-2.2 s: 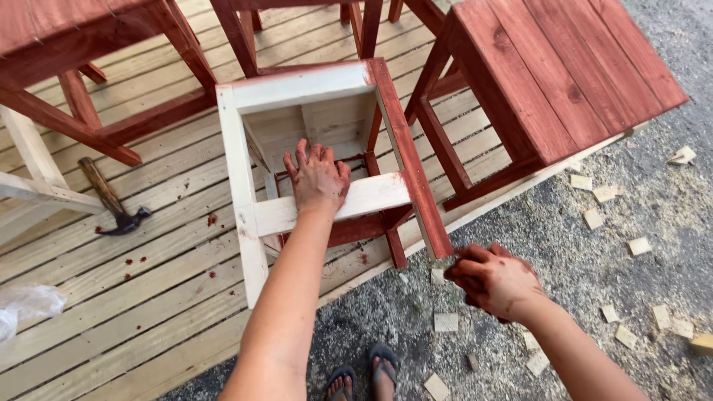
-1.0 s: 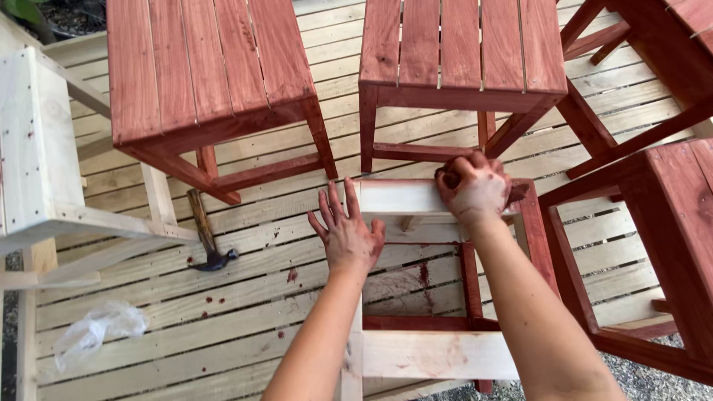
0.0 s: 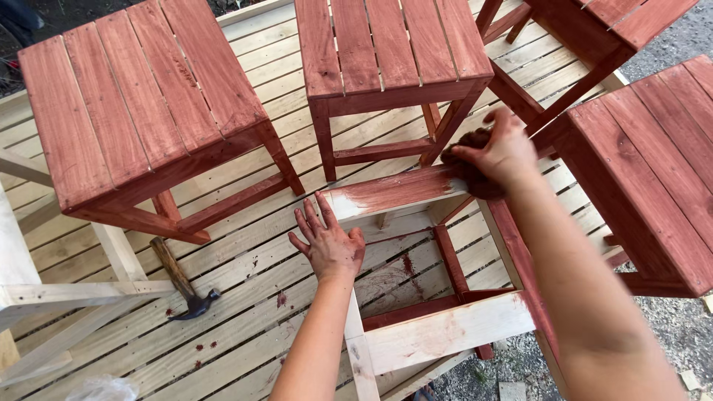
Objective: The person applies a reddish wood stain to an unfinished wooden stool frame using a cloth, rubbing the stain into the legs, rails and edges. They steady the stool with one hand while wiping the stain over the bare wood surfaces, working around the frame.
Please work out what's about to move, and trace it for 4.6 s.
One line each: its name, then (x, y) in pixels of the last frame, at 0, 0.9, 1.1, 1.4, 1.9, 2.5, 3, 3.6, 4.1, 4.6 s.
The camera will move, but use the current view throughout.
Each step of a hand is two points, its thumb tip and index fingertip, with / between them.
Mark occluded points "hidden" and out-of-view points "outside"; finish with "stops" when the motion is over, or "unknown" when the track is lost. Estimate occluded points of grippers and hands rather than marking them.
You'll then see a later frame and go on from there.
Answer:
reddish-brown staining cloth: (474, 163) (426, 179) (460, 172) (340, 198) (466, 173) (342, 199) (452, 176) (399, 185) (360, 190) (452, 169)
left hand: (356, 232)/(315, 193) (338, 236)/(302, 198) (339, 237)/(306, 197) (337, 234)/(292, 201) (340, 232)/(301, 195) (332, 232)/(291, 201) (341, 233)/(308, 196) (338, 232)/(299, 196) (341, 232)/(307, 196) (346, 230)/(306, 194)
right hand: (453, 151)/(490, 119) (422, 193)/(415, 171) (466, 189)/(460, 171) (340, 232)/(329, 202) (459, 194)/(467, 169) (346, 229)/(334, 204) (445, 191)/(443, 173) (396, 200)/(391, 165) (375, 214)/(350, 185) (443, 175)/(441, 159)

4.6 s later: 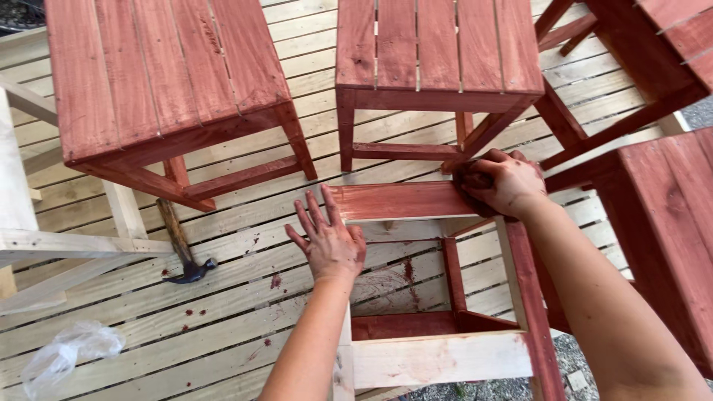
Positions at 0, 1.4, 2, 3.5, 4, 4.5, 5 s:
reddish-brown staining cloth: (478, 184) (346, 197) (514, 192) (324, 202) (307, 199) (480, 178) (343, 199)
left hand: (354, 228)/(320, 185) (348, 230)/(308, 195) (345, 231)/(305, 191) (325, 261)/(279, 236) (323, 258)/(287, 238) (337, 251)/(308, 218) (330, 253)/(301, 226)
right hand: (467, 189)/(467, 171) (337, 220)/(334, 197) (499, 192)/(508, 175) (315, 220)/(314, 195) (301, 214)/(299, 199) (468, 187)/(477, 164) (347, 226)/(333, 206)

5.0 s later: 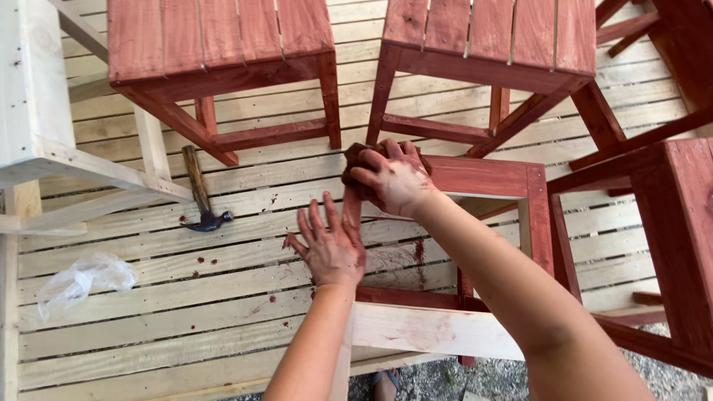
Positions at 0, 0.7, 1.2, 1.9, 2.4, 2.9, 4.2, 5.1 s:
reddish-brown staining cloth: (368, 170) (499, 173) (380, 168) (458, 171) (408, 153) (405, 163) (491, 175) (503, 187)
left hand: (348, 223)/(323, 193) (354, 221)/(331, 187) (349, 219)/(324, 188) (357, 224)/(340, 181) (362, 221)/(337, 179) (364, 219)/(342, 180) (359, 222)/(335, 186) (358, 223)/(339, 187)
right hand: (368, 198)/(356, 176) (497, 192)/(492, 167) (382, 187)/(358, 173) (447, 199)/(435, 173) (388, 178)/(359, 158) (386, 181)/(363, 158) (502, 199)/(496, 153) (511, 218)/(517, 159)

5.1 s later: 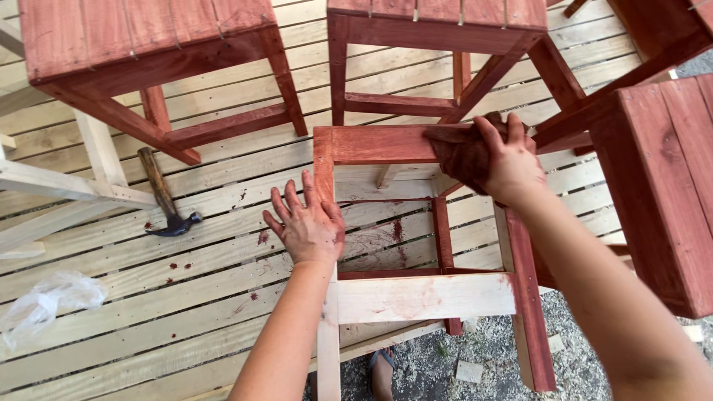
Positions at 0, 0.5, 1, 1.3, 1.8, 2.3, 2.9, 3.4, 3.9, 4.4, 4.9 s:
reddish-brown staining cloth: (468, 154) (481, 140) (469, 144) (506, 136) (415, 222) (440, 200) (429, 195) (434, 204) (455, 216) (432, 192) hidden
left hand: (328, 206)/(305, 171) (323, 209)/(301, 176) (327, 207)/(303, 176) (332, 200)/(313, 165) (410, 194)/(417, 194) (459, 193)/(455, 172) (469, 173)/(460, 176) (463, 207)/(455, 211) (458, 171)/(473, 179) (438, 179)/(448, 193) unknown
right hand: (479, 183)/(479, 123) (494, 154)/(486, 111) (480, 169)/(480, 122) (505, 141)/(528, 105) (427, 222)/(433, 182) (543, 181)/(533, 166) (496, 173)/(485, 165) (491, 170)/(482, 157) (485, 207)/(475, 198) (439, 166)/(429, 153) (562, 123)/(550, 117)

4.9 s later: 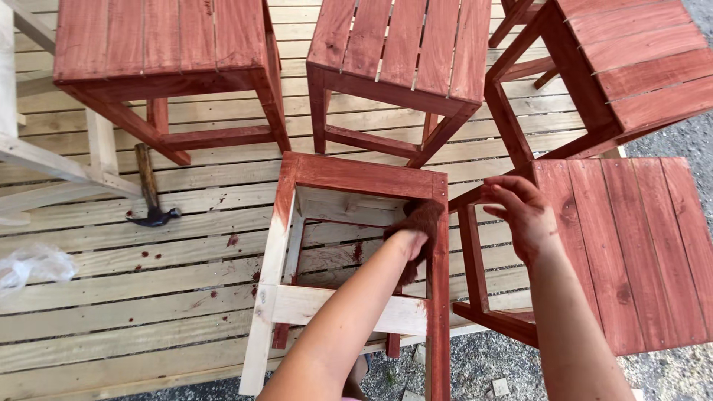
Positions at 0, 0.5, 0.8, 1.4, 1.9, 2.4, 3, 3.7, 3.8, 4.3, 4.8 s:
reddish-brown staining cloth: hidden hidden hidden hidden hidden hidden (415, 271) (408, 269) (401, 263) (417, 204) (381, 196)
right hand: (496, 186)/(489, 180) (509, 215)/(503, 210) (506, 220)/(500, 215) (481, 226)/(475, 219) (482, 230)/(476, 223) (484, 237)/(477, 230) (490, 251)/(482, 244) (498, 250)/(489, 243) (497, 250)/(489, 243) (498, 239)/(489, 233) (496, 231)/(488, 225)

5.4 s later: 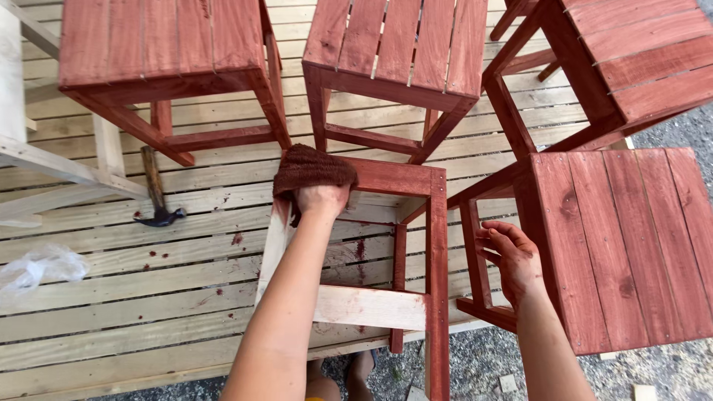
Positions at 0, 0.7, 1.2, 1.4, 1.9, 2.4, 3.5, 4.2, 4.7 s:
reddish-brown staining cloth: (312, 173) (367, 185) (395, 184) (404, 194) (414, 244) (407, 265) (381, 243) (409, 279) (331, 278)
left hand: (344, 179)/(334, 176) (423, 195)/(417, 189) (434, 224)/(434, 220) (439, 242)/(447, 233) (420, 287)/(432, 280) (402, 269)/(397, 272) (318, 209)/(314, 195) (288, 242)/(272, 233) (286, 252)/(272, 238)
right hand: (496, 231)/(487, 225) (509, 237)/(501, 229) (509, 247)/(501, 239) (510, 250)/(503, 243) (509, 267)/(502, 260) (516, 297)/(509, 288) (427, 226)/(399, 218) (395, 278)/(383, 274) (294, 265)/(292, 280)

